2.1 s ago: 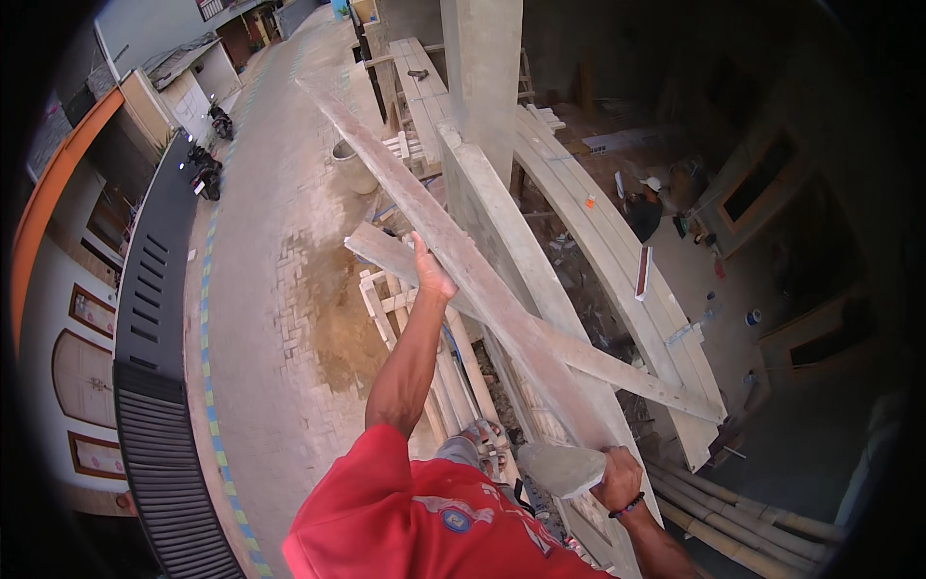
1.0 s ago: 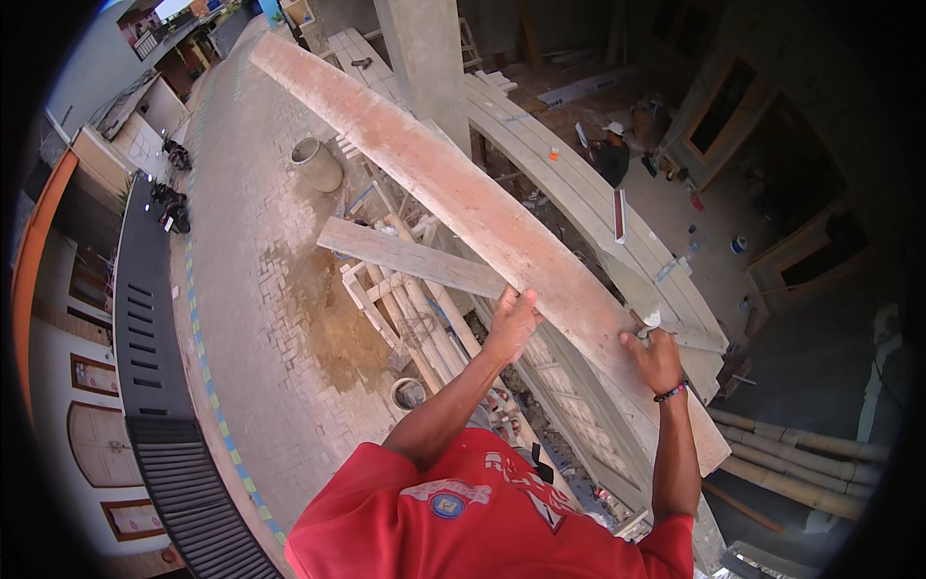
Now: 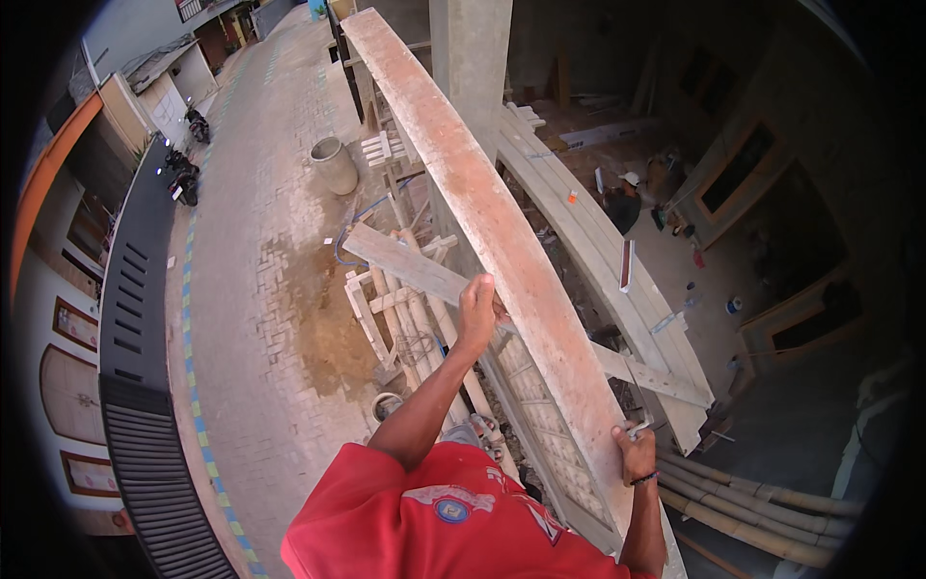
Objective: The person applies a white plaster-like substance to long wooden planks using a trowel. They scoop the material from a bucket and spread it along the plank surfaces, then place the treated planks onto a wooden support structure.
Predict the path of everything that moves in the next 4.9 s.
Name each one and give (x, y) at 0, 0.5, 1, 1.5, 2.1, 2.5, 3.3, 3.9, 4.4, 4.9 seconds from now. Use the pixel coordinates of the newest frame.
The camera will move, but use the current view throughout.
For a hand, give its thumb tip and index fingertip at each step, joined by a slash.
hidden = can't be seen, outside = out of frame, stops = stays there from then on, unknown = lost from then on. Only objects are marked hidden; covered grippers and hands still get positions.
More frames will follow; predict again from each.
long reddish wooden plank: (492, 232) (477, 217) (462, 265) (474, 277) (473, 291) (472, 293) (483, 312) (482, 323) (468, 323) (438, 311)
steel trowel with wooden handle: (639, 426) (606, 421) (624, 408) (680, 400) (601, 388) (570, 393) (638, 425) (665, 444) (660, 437) (677, 451)
left hand: (495, 276)/(497, 296) (465, 264)/(487, 281) (459, 260)/(465, 252) (438, 249)/(447, 246) (433, 254)/(443, 253) (431, 258)/(443, 258) (391, 240)/(398, 243) (364, 228)/(368, 232) (345, 225)/(353, 230) (346, 244)/(356, 247)
right hand: (616, 433)/(619, 433) (593, 452)/(591, 459) (608, 420)/(610, 434) (649, 430)/(654, 429) (582, 419)/(598, 413) (572, 426)/(588, 420) (609, 441)/(614, 447) (644, 451)/(641, 457) (641, 448)/(638, 456) (654, 455)/(650, 465)

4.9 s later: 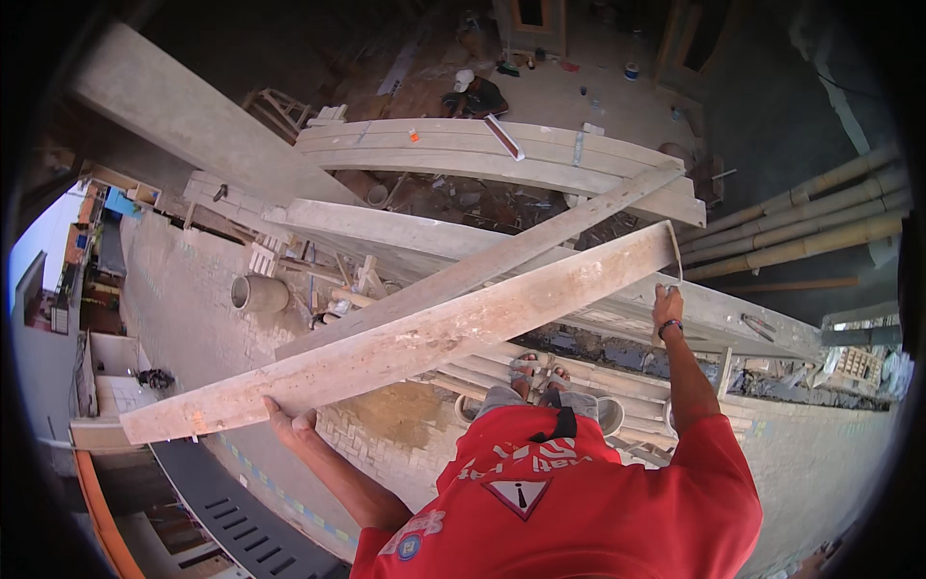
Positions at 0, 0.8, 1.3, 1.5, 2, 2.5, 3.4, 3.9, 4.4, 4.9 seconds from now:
long reddish wooden plank: (362, 362) (325, 341) (299, 332) (286, 330) (304, 291) (319, 280) (333, 295) (355, 291) (345, 269) (324, 262)
steel trowel with wooden handle: (677, 261) (492, 317) (467, 313) (464, 295) (256, 257) (205, 165) (352, 235) (367, 272) (358, 300) (335, 297)
left hand: (260, 396)/(272, 384) (318, 355)/(334, 322) (313, 359)/(333, 319) (308, 360)/(327, 320) (360, 346)/(389, 304) (389, 334)/(417, 304) (402, 319)/(422, 325) (414, 312)/(436, 319) (435, 322)/(460, 333) (432, 324)/(460, 331)
right hand: (657, 284)/(664, 293) (537, 328)/(542, 310) (508, 288)/(505, 277) (507, 274)/(503, 260) (291, 226)/(284, 213) (246, 203)/(269, 180) (396, 267)/(409, 235) (412, 262)/(413, 234) (380, 267)/(387, 245) (357, 259)/(362, 235)

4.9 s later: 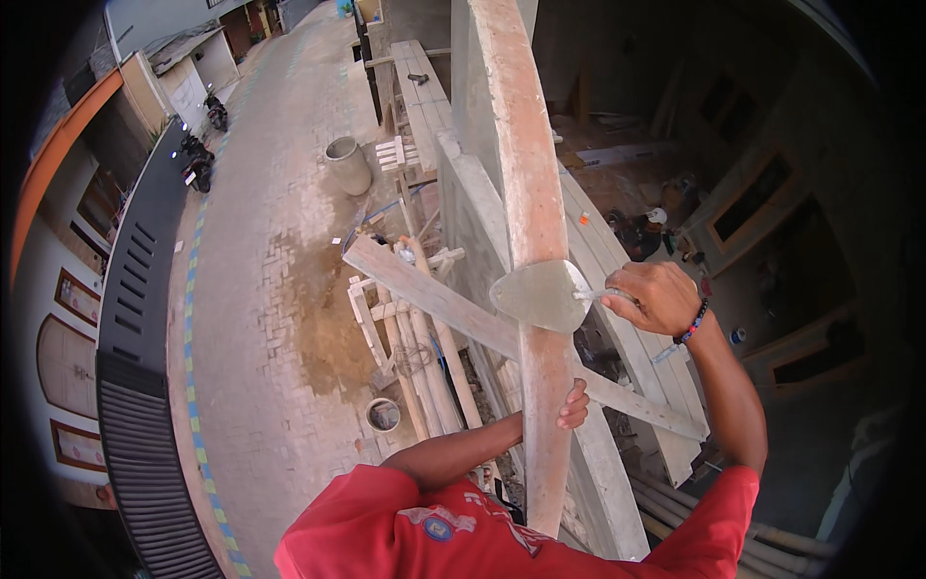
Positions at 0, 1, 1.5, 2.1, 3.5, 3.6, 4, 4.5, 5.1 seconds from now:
long reddish wooden plank: (538, 253) (565, 279) (573, 281) (583, 284) (578, 340) (542, 357) (610, 401) (578, 409) (547, 405)
steel trowel with wooden handle: (550, 295) (621, 156) (609, 130) (567, 163) (591, 299) (570, 315) (572, 393) (598, 413) (585, 412)
left hand: (557, 379)/(566, 403) (562, 411)/(564, 423) (568, 415)/(569, 426) (568, 404)/(566, 425) (445, 244)/(425, 226) (404, 171)/(364, 143) (418, 263)/(426, 232) (446, 361)/(450, 350) (427, 385)/(424, 373)
right hand: (609, 301)/(617, 289) (637, 211)/(637, 212) (633, 177)/(636, 184) (621, 192)/(626, 201) (617, 401)/(621, 361) (614, 417)/(611, 381) (631, 430)/(626, 409) (632, 423)/(630, 418) (612, 418)/(609, 410)

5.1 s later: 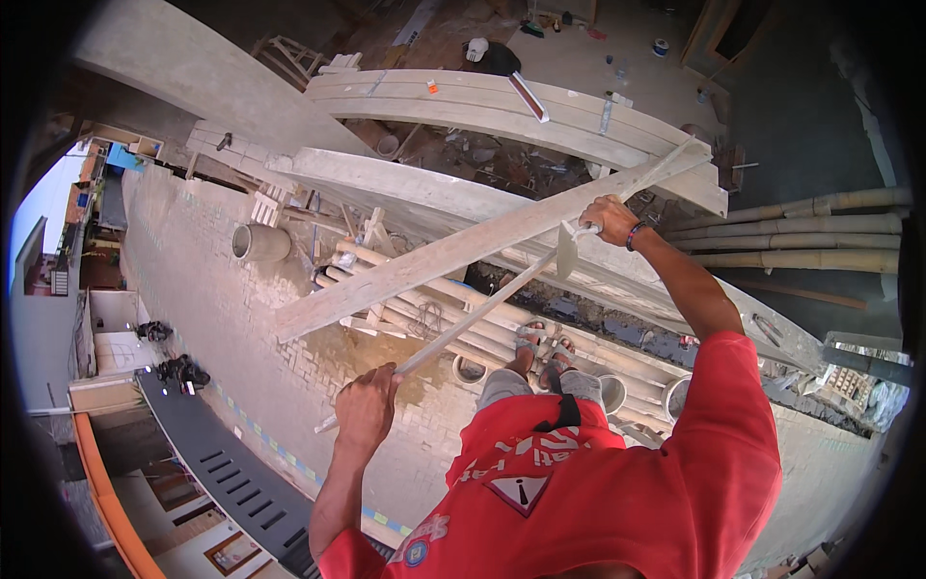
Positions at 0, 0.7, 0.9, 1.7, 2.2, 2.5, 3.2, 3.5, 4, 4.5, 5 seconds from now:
long reddish wooden plank: (514, 285) (472, 289) (468, 283) (447, 297) (447, 295) (449, 296) (448, 292) (450, 292) (445, 295) stops
steel trowel with wooden handle: (567, 246) (584, 204) (582, 161) (390, 322) (371, 306) (369, 333) (373, 291) (377, 315) (407, 294) (398, 296) (410, 300)
left hand: (392, 381)/(385, 373) (306, 396)/(314, 387) (300, 384)/(307, 380) (308, 374)/(312, 371) (314, 369)/(312, 366) (320, 369)/(317, 365) (333, 362)/(322, 362) (334, 360)/(324, 359) (337, 359)/(324, 360) (341, 363)/(329, 365) (346, 364)/(333, 365)
right hand: (596, 228)/(586, 225) (610, 204)/(606, 193) (606, 216)/(608, 194) (499, 379)/(464, 334) (486, 381)/(447, 331) (480, 380)/(440, 331) (481, 374)/(441, 330) (486, 365)/(449, 322) (498, 370)/(461, 325) (498, 365)/(461, 323) (500, 368)/(465, 332)

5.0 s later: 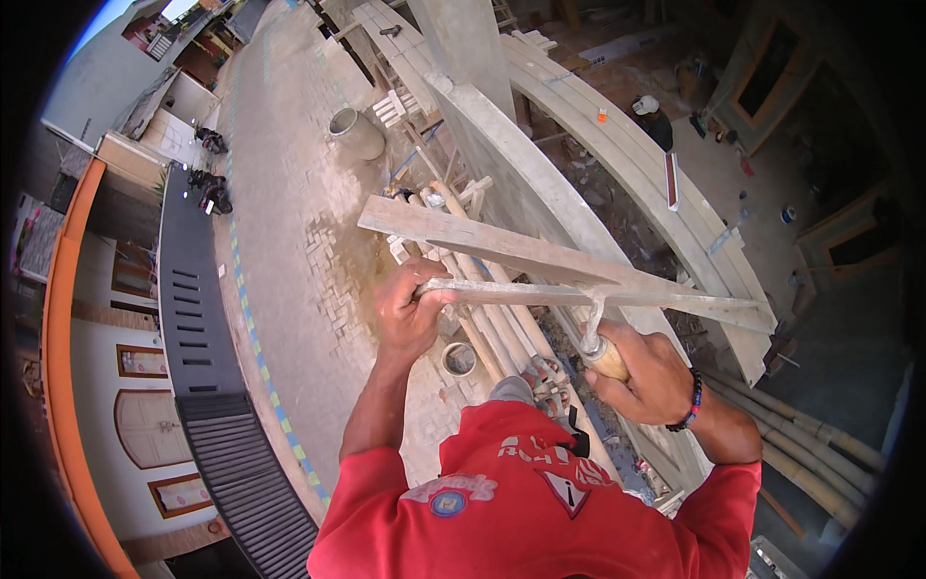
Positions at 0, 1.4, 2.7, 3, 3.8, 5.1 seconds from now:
long reddish wooden plank: (586, 295) (590, 297) (597, 297) (606, 292) (616, 300) (596, 296)
steel trowel with wooden handle: (564, 275) (517, 283) (534, 282) (685, 279) (648, 333) (598, 314)
left hand: (458, 288)/(440, 281) (466, 290)/(447, 279) (471, 292)/(453, 282) (449, 286)/(433, 279) (442, 298)/(429, 287) (454, 302)/(437, 285)
right hand: (597, 378)/(592, 331) (588, 376)/(578, 330) (596, 370)/(592, 323) (656, 366)/(672, 331) (645, 403)/(658, 369) (635, 397)/(637, 360)

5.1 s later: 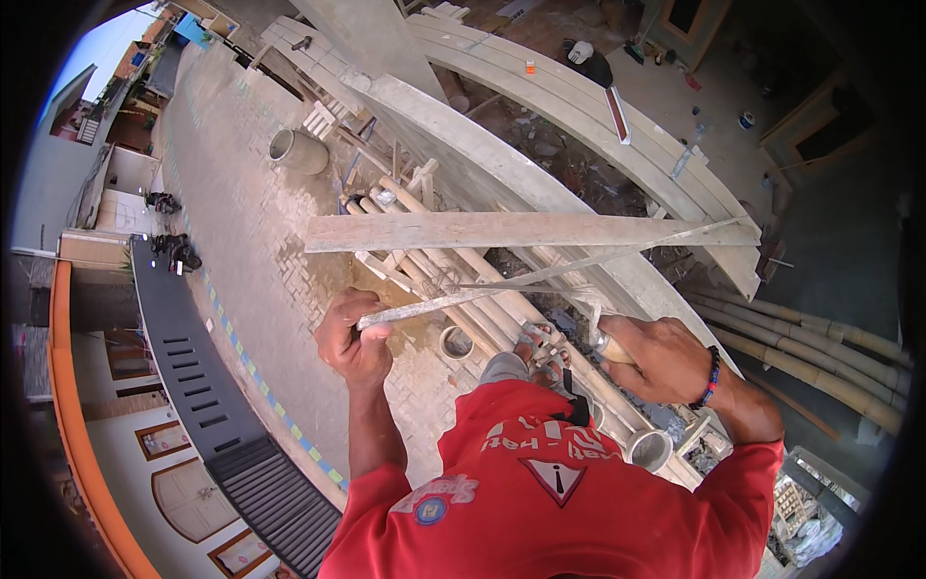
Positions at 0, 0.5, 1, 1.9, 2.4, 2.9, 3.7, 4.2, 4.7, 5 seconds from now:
long reddish wooden plank: (543, 274) (546, 272) (557, 269) (567, 262) (572, 262) (570, 265) (568, 260) (578, 259) (579, 258) (588, 254)
steel trowel with wooden handle: (553, 289) (549, 289) (596, 257) (559, 298) (567, 296) (582, 287) (622, 262) (637, 256) (614, 268) (682, 254)
left hand: (392, 324)/(376, 307) (394, 322)/(378, 308) (384, 318)/(373, 307) (371, 312)/(364, 306) (364, 308)/(361, 310) (358, 307)/(360, 310) (349, 303)/(350, 311) (350, 305)/(350, 310) (345, 305)/(343, 309) (343, 303)/(343, 304)
right hand: (614, 368)/(607, 328) (613, 365)/(607, 326) (628, 357)/(632, 318) (607, 366)/(612, 324) (607, 367)/(613, 326) (617, 364)/(622, 326) (639, 346)/(641, 310) (657, 335)/(660, 302) (646, 336)/(650, 303) (677, 315)/(685, 290)

